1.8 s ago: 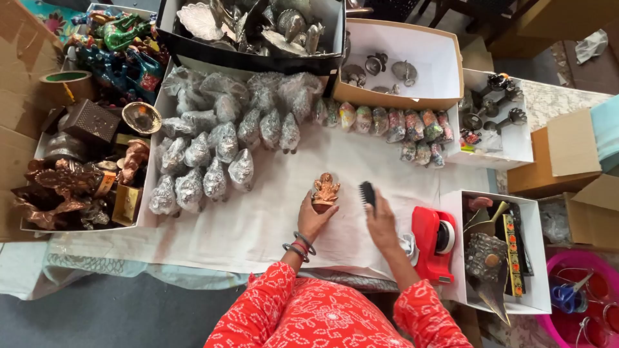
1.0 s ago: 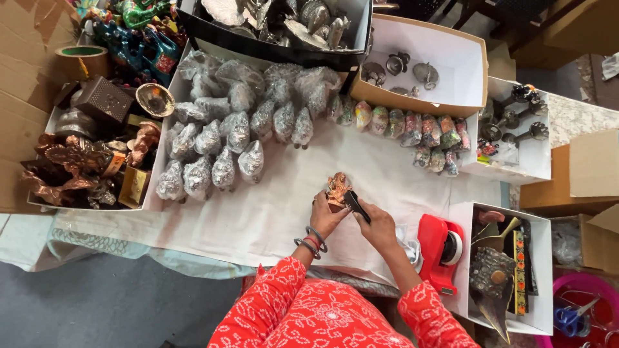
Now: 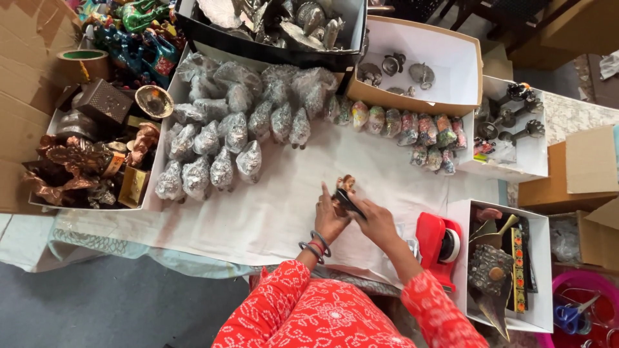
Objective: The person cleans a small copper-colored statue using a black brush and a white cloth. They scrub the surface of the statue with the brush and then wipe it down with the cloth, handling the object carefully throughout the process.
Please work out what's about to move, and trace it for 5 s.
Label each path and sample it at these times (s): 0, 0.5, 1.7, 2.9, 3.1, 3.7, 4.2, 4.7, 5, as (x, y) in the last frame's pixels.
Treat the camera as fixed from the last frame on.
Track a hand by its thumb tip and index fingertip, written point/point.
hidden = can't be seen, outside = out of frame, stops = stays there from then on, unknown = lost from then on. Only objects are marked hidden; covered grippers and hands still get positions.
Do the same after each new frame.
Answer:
small copper statue: (343, 190) (349, 192) (347, 198) (354, 200) (356, 199) (353, 205) (352, 201) stops
black brush: (349, 203) (347, 202) (361, 218) (355, 194) (363, 215) (370, 201) (381, 190) (367, 198) (365, 209)
left hand: (353, 215)/(319, 182) (350, 215)/(324, 184) (351, 220)/(333, 187) (355, 221)/(341, 189) (354, 221)/(342, 188) (353, 226)/(343, 190) (353, 226)/(341, 192) stops
right hand: (351, 214)/(350, 193) (350, 214)/(350, 192) (355, 227)/(367, 210) (353, 207)/(360, 189) (363, 227)/(369, 207) (368, 212)/(375, 196) (377, 197)/(389, 187) (369, 197)/(370, 195) (360, 213)/(368, 207)

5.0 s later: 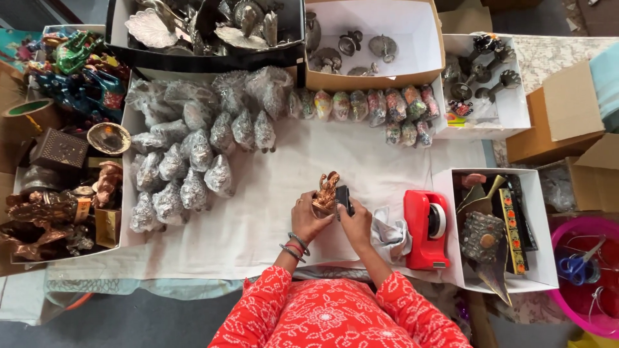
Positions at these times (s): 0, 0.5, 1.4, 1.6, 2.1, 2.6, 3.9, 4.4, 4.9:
small copper statue: (326, 193) (325, 193) (326, 193) (322, 188) (321, 188) (320, 184) (322, 185) (322, 184) (321, 178)
black brush: (344, 199) (339, 206) (345, 175) (349, 186) (343, 183) (343, 190) (333, 195) (340, 201) (339, 201)
left hand: (334, 216)/(316, 192) (334, 216)/(316, 192) (332, 216)/(315, 191) (328, 206)/(307, 184) (324, 204)/(303, 189) (324, 200)/(303, 188) (331, 204)/(313, 197) (310, 195)/(312, 194) (316, 188)/(309, 183)
right hand: (340, 204)/(348, 197) (336, 216)/(344, 200) (345, 182)/(350, 169) (347, 193)/(354, 183) (341, 190)/(349, 177) (342, 200)/(348, 186) (340, 205)/(335, 186) (340, 212)/(346, 193) (336, 213)/(345, 200)

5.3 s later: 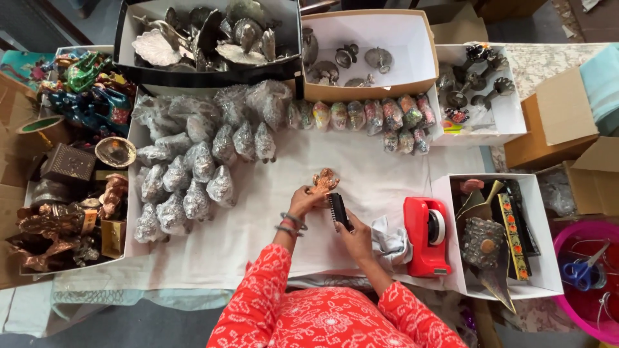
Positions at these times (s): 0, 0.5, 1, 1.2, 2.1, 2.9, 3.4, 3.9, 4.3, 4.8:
small copper statue: (324, 184) (316, 195) (319, 202) (319, 204) (323, 195) (323, 199) (315, 205) (313, 202) (310, 204) (313, 208)
black brush: (339, 210) (340, 205) (341, 214) (340, 191) (332, 220) (341, 195) (334, 206) (326, 196) (325, 203) (326, 203)
left hand: (324, 196)/(317, 192) (326, 210)/(316, 189) (328, 209)/(316, 189) (326, 211)/(313, 190) (318, 208)/(311, 190) (339, 214)/(307, 193) (330, 204)/(304, 190) (316, 212)/(307, 188) (312, 212)/(305, 189) (312, 216)/(311, 196)
right hand: (336, 224)/(344, 207) (338, 212)/(341, 203) (339, 223)/(344, 208) (339, 202)/(345, 187) (337, 232)/(341, 216) (344, 202)/(344, 197) (337, 216)/(336, 205) (330, 207)/(333, 191) (328, 216)/(332, 198) (328, 214)/(333, 198)

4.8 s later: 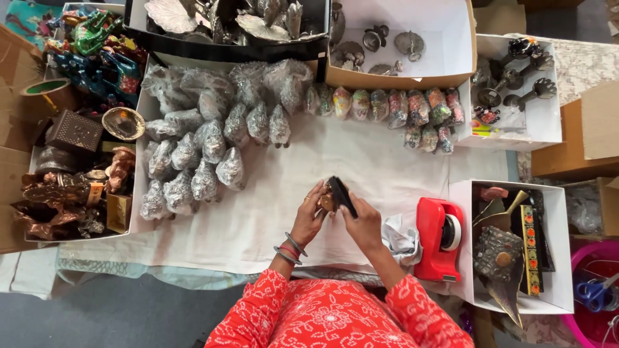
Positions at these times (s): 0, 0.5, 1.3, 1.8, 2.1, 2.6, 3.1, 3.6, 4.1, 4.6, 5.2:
small copper statue: (327, 199) (330, 195) (343, 186) (347, 185) (341, 187) stops
black brush: (341, 195) (353, 203) (356, 205) (350, 219) (358, 202) (361, 195) (349, 214) (355, 211) (358, 208) (358, 200) (359, 181)
left hand: (325, 207)/(326, 187) (322, 206)/(324, 186) (345, 192)/(339, 181) (352, 189)/(341, 185) (333, 200)/(328, 172) (341, 201)/(335, 180) (328, 203)/(329, 185) (320, 205)/(325, 181) (318, 204)/(326, 183) (333, 201)/(331, 183) (332, 203)/(330, 183)
right hand: (342, 207)/(349, 192) (355, 217)/(362, 202) (350, 217)/(364, 204) (345, 232)/(353, 216) (350, 213)/(361, 201) (352, 205)/(365, 196) (357, 227)/(360, 215) (369, 224)/(367, 212) (375, 219)/(371, 208) (353, 212)/(364, 201) (362, 196)/(369, 180)

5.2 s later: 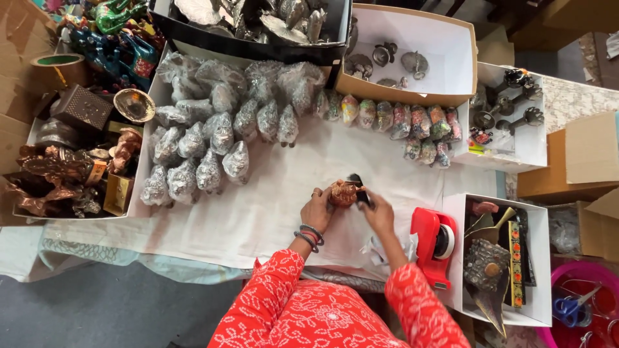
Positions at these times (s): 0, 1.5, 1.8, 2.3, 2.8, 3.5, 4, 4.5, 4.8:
black brush: (359, 189) (323, 194) (343, 176) (329, 204) (328, 195) (328, 185) (318, 172) (315, 169) (328, 175)
left hand: (332, 207)/(332, 186) (321, 210)/(317, 209) (324, 183)/(327, 180) (335, 217)/(328, 218) (335, 210)/(331, 215) (338, 194)/(338, 203) (321, 182)/(319, 190) (327, 179)/(328, 186) (338, 187)/(339, 191)
right hand: (360, 203)/(368, 189) (343, 200)/(354, 187) (345, 201)/(355, 187) (342, 199)/(353, 190) (344, 200)/(354, 191) (349, 202)/(356, 189) stops

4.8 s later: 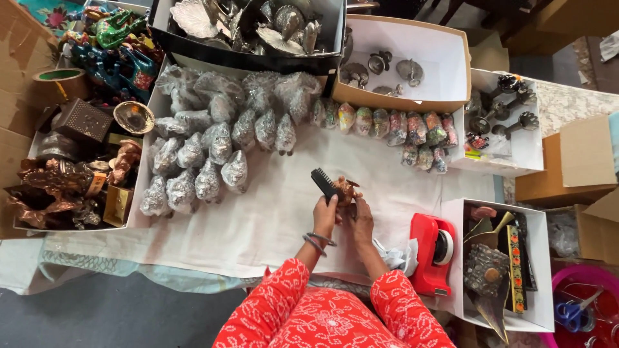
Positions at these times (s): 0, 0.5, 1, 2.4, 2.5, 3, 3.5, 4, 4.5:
black brush: (325, 185) (329, 193) (345, 221) (364, 199) (362, 199) (343, 197) (364, 202) stops
left hand: (336, 196)/(337, 200) (337, 205)/(335, 211) (341, 237)/(336, 238) (343, 199)/(341, 176) (341, 199)/(339, 176) (336, 196)/(339, 176) (345, 196)/(339, 178) (337, 199)/(337, 182) (343, 202)/(338, 182)
right hand: (346, 209)/(355, 196) (345, 211)/(354, 193) (338, 230)/(348, 213) (376, 205)/(377, 193) (376, 208)/(376, 196) (356, 199)/(352, 191) (365, 210)/(371, 205) (360, 207)/(360, 205) (362, 209)/(365, 204)

